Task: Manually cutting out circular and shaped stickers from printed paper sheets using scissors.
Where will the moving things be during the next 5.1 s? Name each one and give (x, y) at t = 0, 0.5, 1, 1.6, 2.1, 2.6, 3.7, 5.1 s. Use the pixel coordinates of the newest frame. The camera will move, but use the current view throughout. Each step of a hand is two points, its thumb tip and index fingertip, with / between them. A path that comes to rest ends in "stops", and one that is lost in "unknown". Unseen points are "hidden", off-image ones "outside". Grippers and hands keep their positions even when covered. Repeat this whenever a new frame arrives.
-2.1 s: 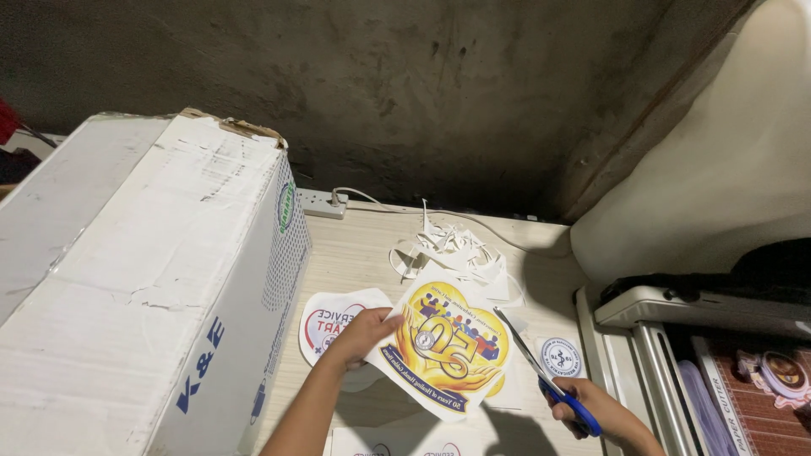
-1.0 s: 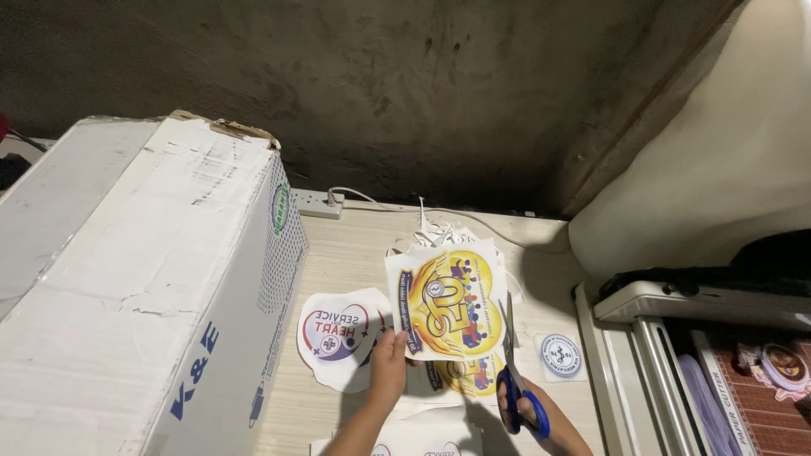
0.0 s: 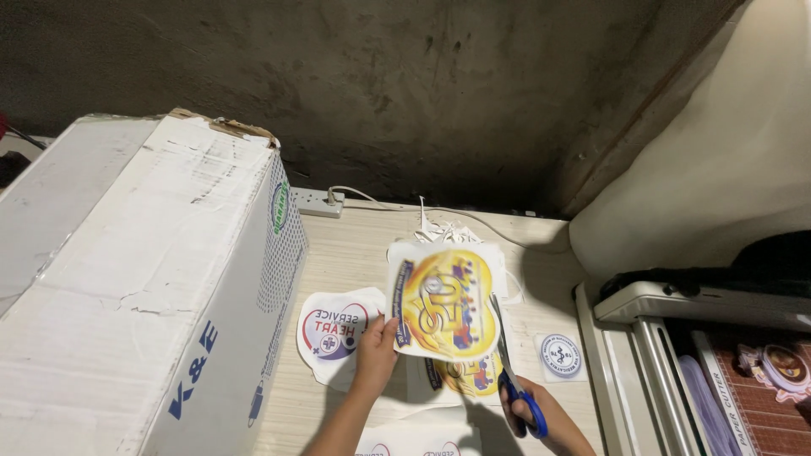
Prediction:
yellow heart '50' sticker sheet: (444, 303) (454, 310) (454, 311) (461, 316) (447, 310) (445, 311) (433, 307) (432, 317)
left hand: (394, 319)/(404, 326) (406, 330)/(413, 338) (407, 332)/(415, 341) (408, 329)/(416, 340) (392, 315)/(400, 313) (377, 323)/(404, 321) (404, 338)/(412, 338) (390, 322)/(399, 326)
right hand: (517, 395)/(506, 401) (520, 386)/(490, 391) (491, 381)/(483, 388) (519, 370)/(503, 384) (509, 379)/(510, 387) (506, 385)/(505, 389) (507, 386)/(501, 394) (503, 395)/(503, 403)

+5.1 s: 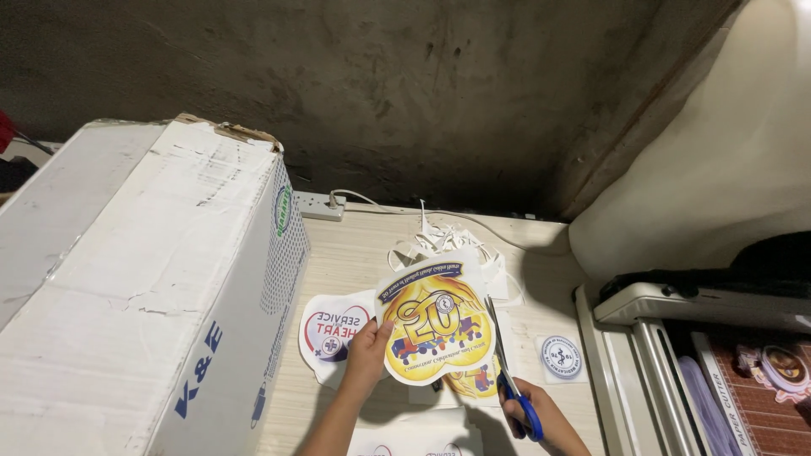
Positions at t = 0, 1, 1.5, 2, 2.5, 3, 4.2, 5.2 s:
blue-handled scissors: (506, 374) (507, 371) (509, 373) (513, 373) (518, 369) (533, 365) (541, 378) (513, 362)
yellow heart '50' sticker sheet: (433, 318) (441, 329) (445, 338) (451, 343) (444, 342) (444, 359) (444, 379) (439, 305)
left hand: (391, 323)/(400, 327) (394, 323)/(405, 325) (398, 328)/(408, 333) (405, 333)/(417, 339) (397, 326)/(410, 331) (406, 336)/(412, 344) (414, 340)/(421, 346) (418, 334)/(427, 337)
right hand: (503, 396)/(504, 404) (506, 393)/(504, 400) (519, 400)/(498, 403) (514, 390)/(495, 394) (513, 395)/(517, 399) (542, 394)/(542, 395) (562, 411)/(564, 407) (513, 385)/(517, 392)

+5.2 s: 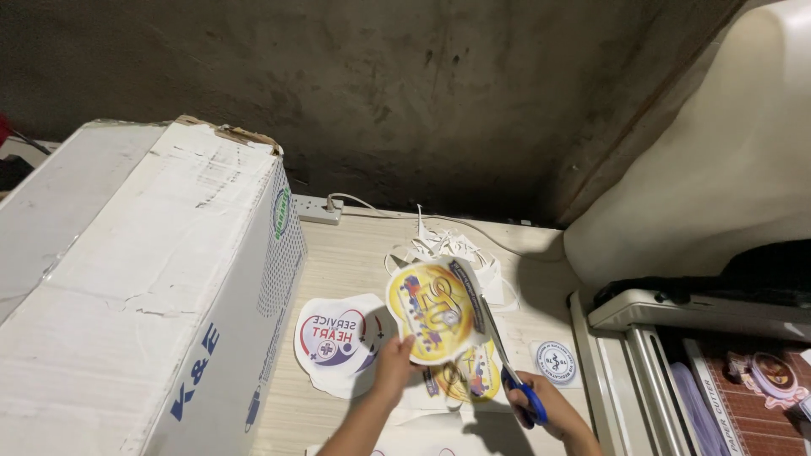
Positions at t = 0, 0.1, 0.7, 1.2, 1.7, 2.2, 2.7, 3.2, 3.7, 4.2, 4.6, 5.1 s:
blue-handled scissors: (508, 367) (508, 367) (514, 362) (511, 360) (511, 357) (512, 359) (510, 361) (514, 360) (517, 370) (522, 375) (523, 377) (520, 383)
yellow heart '50' sticker sheet: (435, 309) (435, 304) (461, 317) (453, 312) (456, 318) (451, 320) (443, 318) (446, 333) (434, 330) (428, 333) (425, 334) (425, 340)
left hand: (414, 338)/(422, 341) (407, 329)/(414, 336) (420, 337)/(427, 346) (413, 331)/(422, 339) (407, 327)/(416, 330) (404, 326)/(413, 333) (394, 317)/(398, 311) (400, 321)/(408, 318) (388, 310)/(395, 309) (385, 304)/(392, 302) stops
right hand: (508, 389)/(511, 397) (509, 388)/(509, 396) (522, 382)/(507, 388) (506, 379)/(508, 391) (515, 379)/(502, 383) (508, 379)/(508, 388) (505, 383)/(507, 391) (515, 380)/(507, 388) (521, 394)/(520, 399) (526, 402)/(529, 405) (525, 405)/(533, 408) (534, 409)/(530, 413)

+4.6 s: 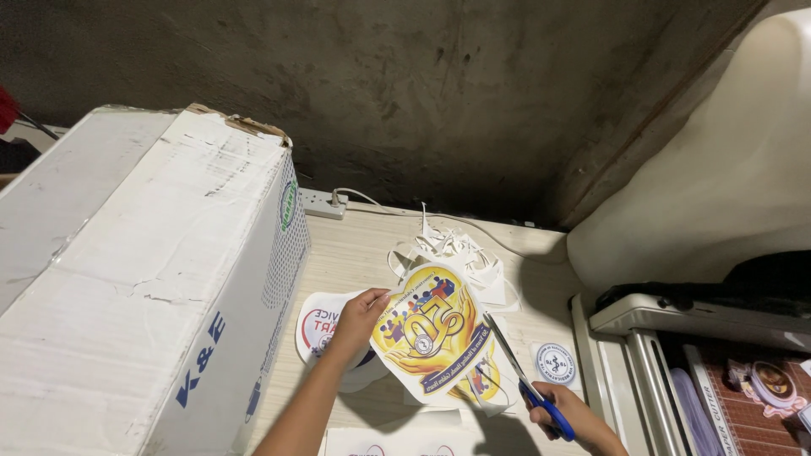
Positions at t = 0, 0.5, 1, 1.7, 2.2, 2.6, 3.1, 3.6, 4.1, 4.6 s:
blue-handled scissors: (523, 379) (521, 384) (508, 379) (501, 380) (498, 375) (517, 363) (526, 362) (516, 361) (517, 366) (518, 368)
yellow heart '50' sticker sheet: (428, 332) (429, 338) (430, 340) (432, 347) (432, 343) (418, 335) (353, 338) (350, 331) (358, 321) (358, 321)
white paper offcut strip: hidden hidden hidden hidden hidden (467, 341) (467, 341) (467, 341) (467, 341) (493, 333)
left hand: (387, 297)/(393, 298) (389, 298)/(396, 298) (393, 301)/(399, 300) (396, 306)/(402, 305) (396, 305)/(402, 305) (381, 299)/(389, 298) (346, 302)/(351, 300) (386, 315)/(383, 298) (463, 324)/(462, 311) (510, 314)/(504, 314)
right hand: (525, 407)/(532, 410) (535, 411)/(530, 414) (523, 407)/(513, 410) (515, 400)/(501, 407) (499, 397)/(499, 405) (499, 378)/(512, 384) (524, 392)/(535, 376) (513, 386)/(530, 367) stops

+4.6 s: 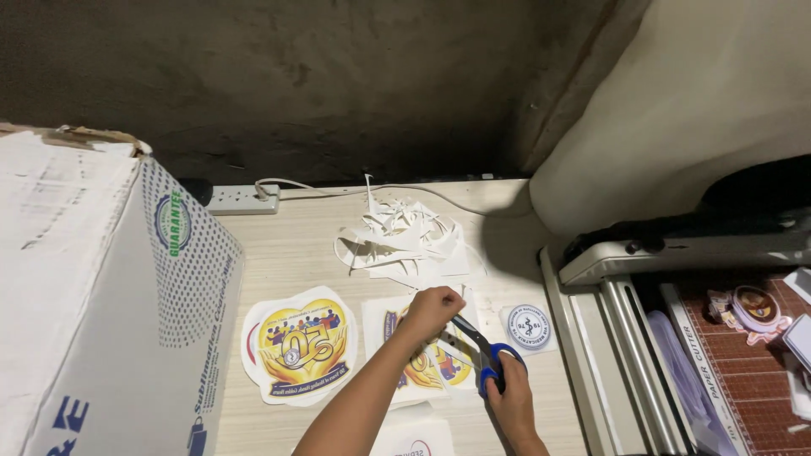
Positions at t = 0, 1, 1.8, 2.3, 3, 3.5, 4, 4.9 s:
blue-handled scissors: (487, 355) (506, 348) stops
white paper offcut strip: (437, 339) (435, 335) (386, 225) (382, 231) (378, 233) hidden hidden hidden
curved white paper offcut: hidden hidden (440, 274) (440, 274) (439, 254) (414, 241) (402, 254) (402, 254)
left hand: (464, 302)/(459, 302) (433, 315)/(417, 289) (374, 217)/(380, 221) (362, 228)/(343, 227) (415, 278)/(417, 278) (407, 256)/(394, 240) (393, 338)/(389, 293) (388, 323)/(385, 323)
right hand: (489, 378)/(501, 353) (501, 374)/(519, 354) stops

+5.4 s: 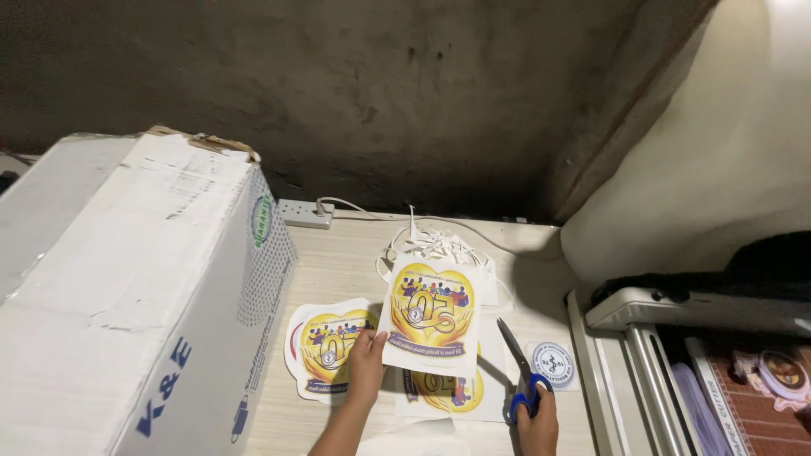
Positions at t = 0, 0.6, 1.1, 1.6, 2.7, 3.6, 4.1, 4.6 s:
blue-handled scissors: (525, 372) (519, 363) (514, 363) (510, 366) (468, 370) (473, 385) (477, 376) (475, 372)
yellow heart '50' sticker sheet: (432, 314) (446, 328) (446, 341) (424, 327) (421, 282) (420, 293) (438, 310) (439, 306)
yellow heart '50' sticker sheet: hidden hidden hidden (457, 365) (427, 385) stops
left hand: (385, 333)/(388, 341) (391, 350)/(400, 356) (396, 358)/(392, 355) (376, 354)/(376, 352) (370, 336)/(370, 332) (360, 336)/(366, 324) (374, 348)/(376, 333) (378, 345)/(380, 329)
right hand: (520, 402)/(539, 383) (497, 380)/(504, 372) (489, 380)/(502, 376) (488, 388)/(501, 387) (468, 402)/(453, 392) (482, 421)/(459, 409) (483, 404)/(460, 400) (468, 391)/(457, 394)

